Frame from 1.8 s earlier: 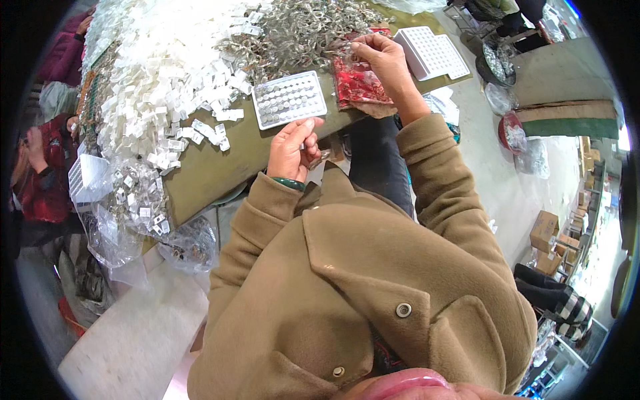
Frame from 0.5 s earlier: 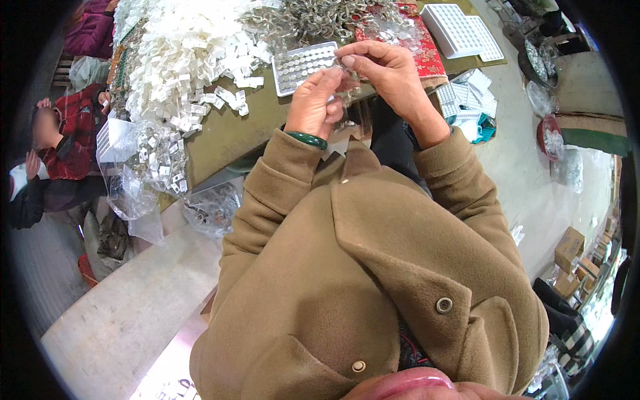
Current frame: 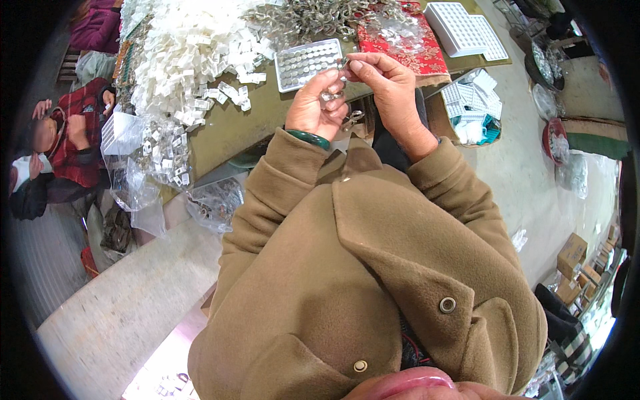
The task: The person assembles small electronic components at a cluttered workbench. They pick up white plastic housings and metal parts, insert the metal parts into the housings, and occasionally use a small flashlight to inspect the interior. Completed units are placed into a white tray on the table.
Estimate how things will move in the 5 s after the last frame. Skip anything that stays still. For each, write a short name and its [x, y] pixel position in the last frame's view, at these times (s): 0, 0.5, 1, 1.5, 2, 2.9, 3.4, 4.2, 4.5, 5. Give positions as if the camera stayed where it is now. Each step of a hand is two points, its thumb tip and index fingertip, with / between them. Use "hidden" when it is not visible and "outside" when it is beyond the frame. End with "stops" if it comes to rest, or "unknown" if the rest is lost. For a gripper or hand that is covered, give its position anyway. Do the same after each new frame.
metal keychain with small LED light: [340, 94] [343, 80] [336, 87] [320, 110] [300, 117] [312, 120] [316, 120] [305, 144] [306, 146] [312, 142]
white hinged plastic housing: [229, 92] [229, 92] [229, 92] [229, 90] [262, 89] [295, 84] [295, 83] [283, 94] [282, 95] [293, 96]
white hinged plastic housing: hidden hidden hidden hidden [260, 113] hidden hidden [280, 122] [284, 129] [297, 126]
left hand: [331, 71]/[337, 72] [339, 83]/[338, 79] [327, 105]/[328, 108] [241, 94]/[234, 105] [258, 95]/[261, 84] [293, 98]/[291, 79] [297, 93]/[298, 87] [274, 94]/[286, 89] [276, 99]/[285, 95] [298, 105]/[302, 98]
right hand: [356, 63]/[349, 53] [347, 76]/[347, 73] [339, 82]/[339, 79] [325, 96]/[328, 95] [304, 87]/[304, 88] [306, 96]/[308, 96] [310, 102]/[307, 95] [309, 97]/[310, 85] [313, 106]/[312, 95] [331, 63]/[329, 59]

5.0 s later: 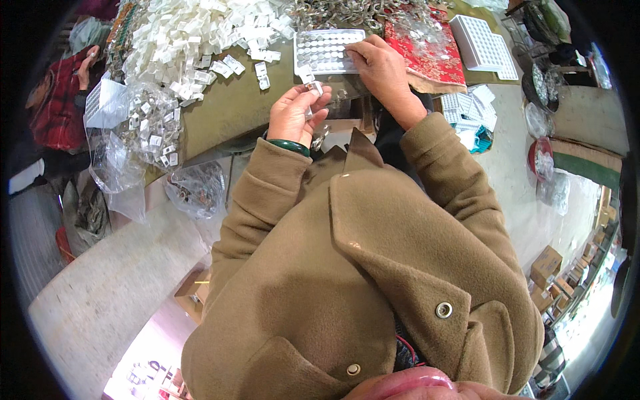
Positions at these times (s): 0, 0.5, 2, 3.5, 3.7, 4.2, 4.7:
metal keychain with small LED light: [322, 132] [333, 111] [330, 109] [342, 110] [340, 107] [347, 134] [355, 124]
white hinged plastic housing: [311, 81] [317, 76] [312, 77] [336, 89] [337, 79] [349, 89] [349, 95]
white hinged plastic housing: [308, 113] [311, 111] [307, 111] hidden hidden [331, 115] [332, 119]
left hand: [312, 91]/[317, 85] [315, 87]/[322, 83] [308, 83]/[314, 83] [335, 91]/[333, 78] [332, 87]/[329, 74] [329, 84]/[339, 79] [329, 86]/[333, 85]
right hand: [353, 53]/[351, 49] [349, 54]/[344, 48] [337, 52]/[335, 46] [345, 85]/[344, 81] [338, 78]/[343, 64] [345, 72]/[332, 80] [354, 93]/[333, 79]

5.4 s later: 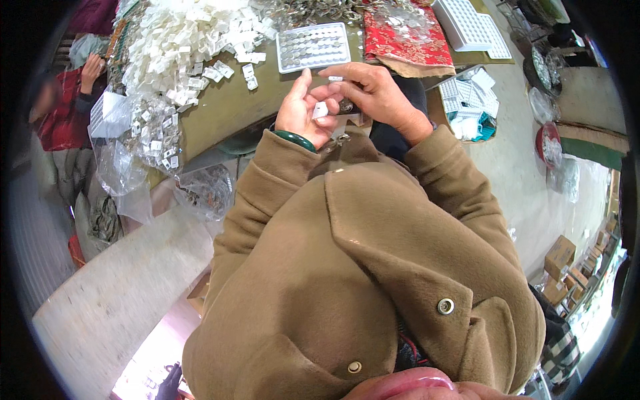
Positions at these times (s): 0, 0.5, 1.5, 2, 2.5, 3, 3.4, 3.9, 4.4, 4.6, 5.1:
metal keychain with small LED light: [344, 110] [361, 97] [361, 118] [358, 119] [363, 117] [359, 98] [371, 79] [371, 88] [368, 90] [368, 98] [378, 99]
white hinged plastic housing: [335, 78] [351, 89] [360, 84] [358, 84] [359, 85] [353, 66] [364, 42] [364, 50] [354, 45] [352, 46] [373, 59]
white hinged plastic housing: [320, 110] [329, 110] [345, 110] [344, 108] [345, 109] [345, 94] [357, 75] [353, 82] [345, 78] [345, 77] [361, 91]
left hand: [310, 72]/[332, 87] [347, 90]/[355, 86] [358, 84]/[368, 88] [346, 79]/[366, 86] [346, 82]/[364, 86] [341, 62]/[358, 68] [348, 36]/[366, 43] [349, 46]/[363, 53] [336, 43]/[352, 37] [337, 45]/[351, 39] [358, 58]/[375, 59]
right hand: [337, 88]/[327, 74] [383, 73]/[377, 65] [399, 50]/[401, 44] [406, 44]/[405, 38] [389, 36]/[386, 32] [394, 23]/[388, 23] [377, 36]/[371, 34] [373, 37]/[366, 35] [379, 34]/[368, 23] [383, 44]/[378, 35] [388, 61]/[385, 54]

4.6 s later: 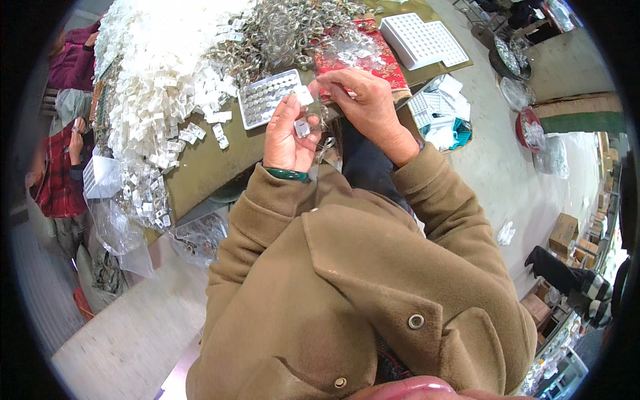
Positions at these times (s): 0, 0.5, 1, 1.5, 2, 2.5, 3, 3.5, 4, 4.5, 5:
metal keychain with small LED light: [326, 142] [336, 141] [352, 177] [361, 180] [367, 191] [369, 191] [319, 212] [182, 197] hidden hidden hidden
white hinged plastic housing: [303, 95] [324, 104] [379, 144] [392, 158] [400, 172] [397, 168] [331, 175] hidden hidden hidden hidden
white hinged plastic housing: [302, 127] [319, 137] [351, 158] [362, 164] [374, 173] [346, 179] [316, 186] [175, 209] hidden hidden hidden
white hinged plastic housing: [220, 136] [220, 136] [220, 136] [220, 136] [220, 136] [220, 136] [220, 136] [220, 136] [220, 136] [221, 135] [202, 152]
left hand: [289, 98]/[303, 87] [311, 105]/[328, 102] [370, 127]/[376, 138] [387, 139]/[390, 150] [399, 153]/[399, 164] [399, 149]/[395, 163] [324, 160]/[331, 166] [151, 191]/[159, 179] [129, 196]/[130, 187] [229, 132]/[214, 141] [213, 142]/[217, 142]
right hand: [332, 87]/[325, 78] [337, 104]/[334, 98] [391, 153]/[391, 150] [401, 170]/[404, 166] [407, 185]/[409, 182] [403, 179]/[405, 174] [339, 174]/[337, 167] [275, 151]/[271, 150] [265, 131]/[266, 132] [233, 100]/[231, 93] [224, 71]/[221, 65]

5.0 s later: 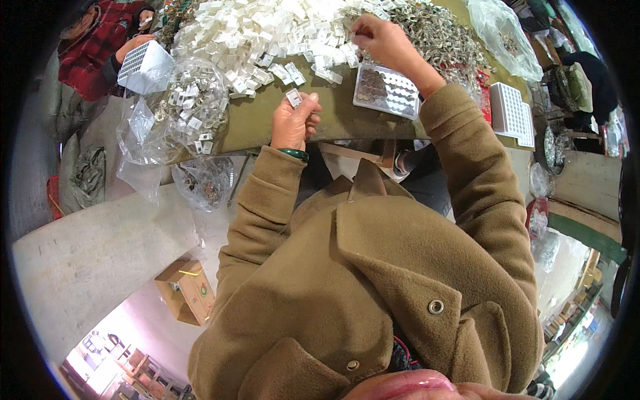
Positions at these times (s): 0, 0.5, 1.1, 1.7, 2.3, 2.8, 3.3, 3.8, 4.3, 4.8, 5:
white hinged plastic housing: [294, 98] [274, 92] [306, 105] [339, 113] [352, 113] [356, 96] [367, 100] [358, 88] [359, 91] [370, 93] [369, 96]
metal keychain with small LED light: [352, 36] [305, 72] [334, 124] [362, 144] [386, 109] [383, 145] [375, 142] [369, 104] [368, 106] [381, 138] [377, 133]
left hand: [310, 95]/[312, 97] [298, 83]/[298, 66] [326, 103]/[326, 102] [360, 113]/[359, 111] [366, 122]/[366, 118] [354, 103]/[364, 96] [360, 107]/[360, 88] [354, 105]/[355, 88] [356, 108]/[356, 92] [361, 109]/[361, 91] [361, 109]/[362, 97]
right hand: [354, 37]/[353, 29] [307, 69]/[305, 64] [333, 92]/[324, 86] [373, 109]/[372, 103] [387, 106]/[387, 104] [376, 119]/[374, 118] [375, 113]/[371, 113] [369, 113]/[366, 97] [371, 116]/[370, 101] [373, 112]/[370, 109] [371, 115]/[368, 110]

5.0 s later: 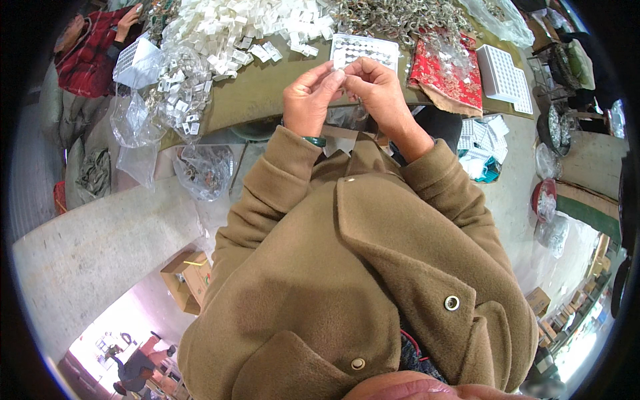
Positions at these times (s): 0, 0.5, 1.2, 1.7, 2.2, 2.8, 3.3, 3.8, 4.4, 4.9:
white hinged plastic housing: [339, 60] [320, 69] [322, 71] [343, 85] [354, 80] [353, 78] [354, 86] [340, 77] [329, 74] [339, 77]
metal keychain with small LED light: [352, 97] [361, 97] [339, 97] [363, 106] [368, 107] [363, 109] hidden hidden hidden hidden
left hand: [333, 74]/[336, 64] [314, 70]/[324, 66] [311, 75]/[323, 72] [344, 93]/[350, 88] [351, 92]/[357, 89] [350, 89]/[355, 85] [350, 99]/[354, 91] [339, 88]/[341, 83] [325, 84]/[331, 83] [337, 88]/[343, 83]
right hand: [343, 79]/[341, 75] [350, 75]/[349, 67] [349, 83]/[350, 78] [401, 57]/[403, 53] [394, 62]/[395, 56] [382, 71]/[387, 66] [361, 97]/[362, 93] [350, 88]/[347, 84] [354, 66]/[354, 64] [347, 80]/[346, 75]

